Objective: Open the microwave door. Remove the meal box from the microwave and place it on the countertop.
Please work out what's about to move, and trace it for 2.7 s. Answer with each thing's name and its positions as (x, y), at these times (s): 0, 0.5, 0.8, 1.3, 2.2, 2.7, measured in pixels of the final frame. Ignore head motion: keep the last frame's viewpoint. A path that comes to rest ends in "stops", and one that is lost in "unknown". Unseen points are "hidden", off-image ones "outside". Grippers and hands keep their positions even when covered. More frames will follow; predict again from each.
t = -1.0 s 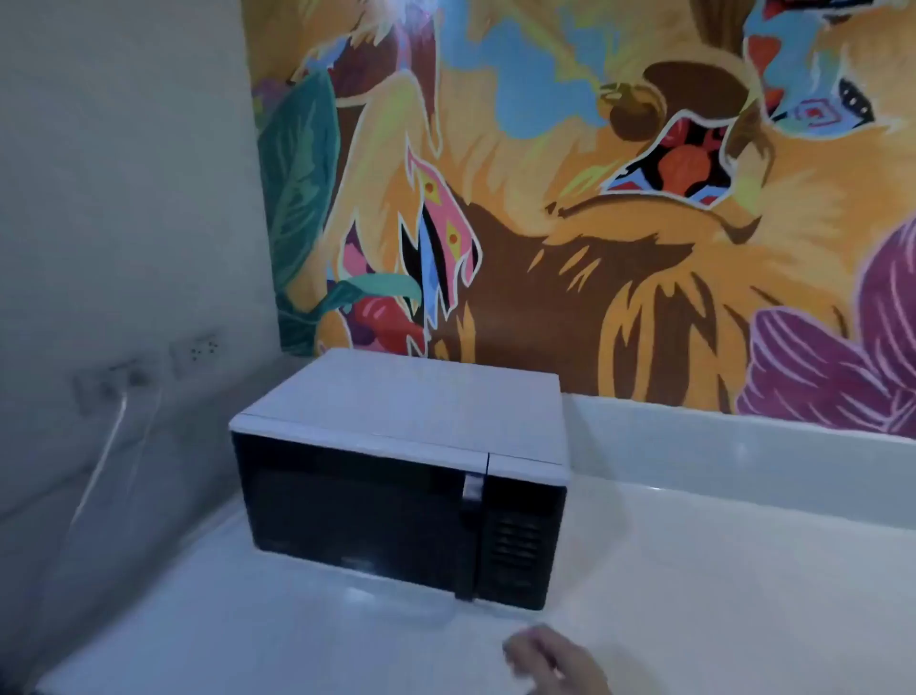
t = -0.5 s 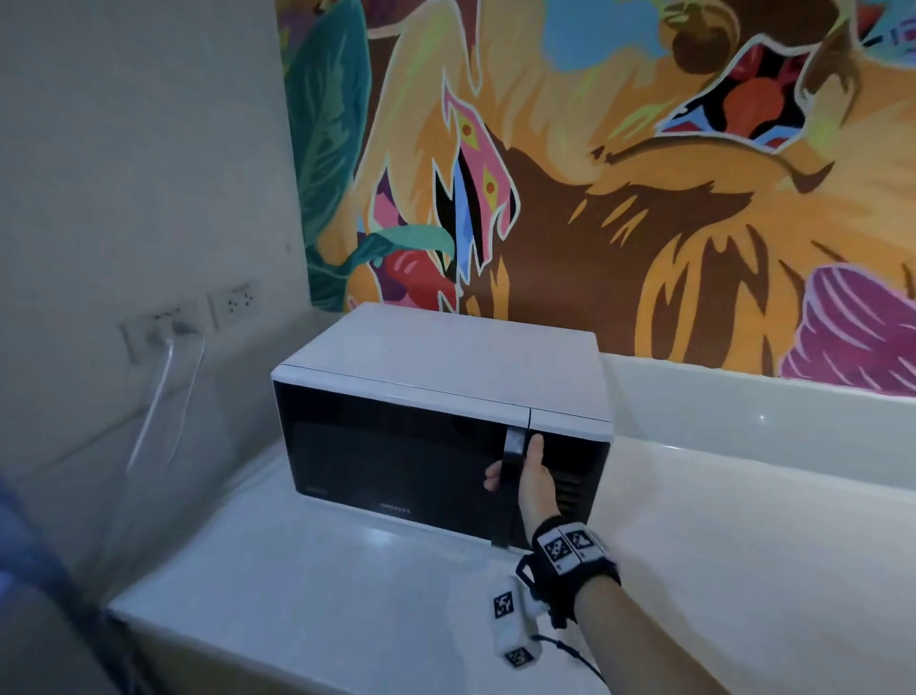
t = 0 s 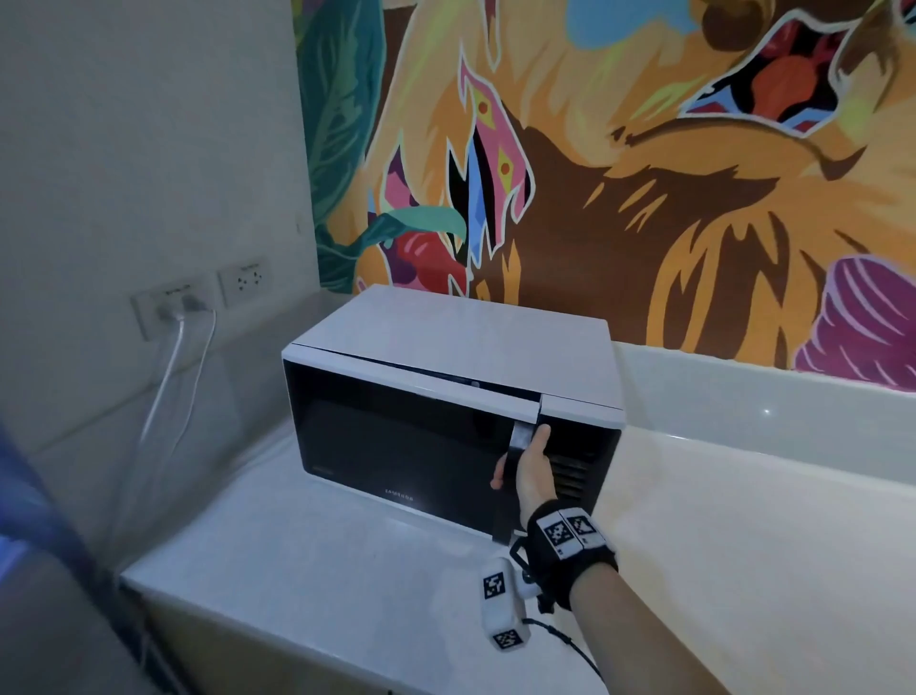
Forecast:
black microwave door: hidden hidden (365, 469) (216, 516) (215, 474) (215, 474)
cream lidded meal box: hidden hidden (439, 429) (439, 429) (427, 414) (439, 466)

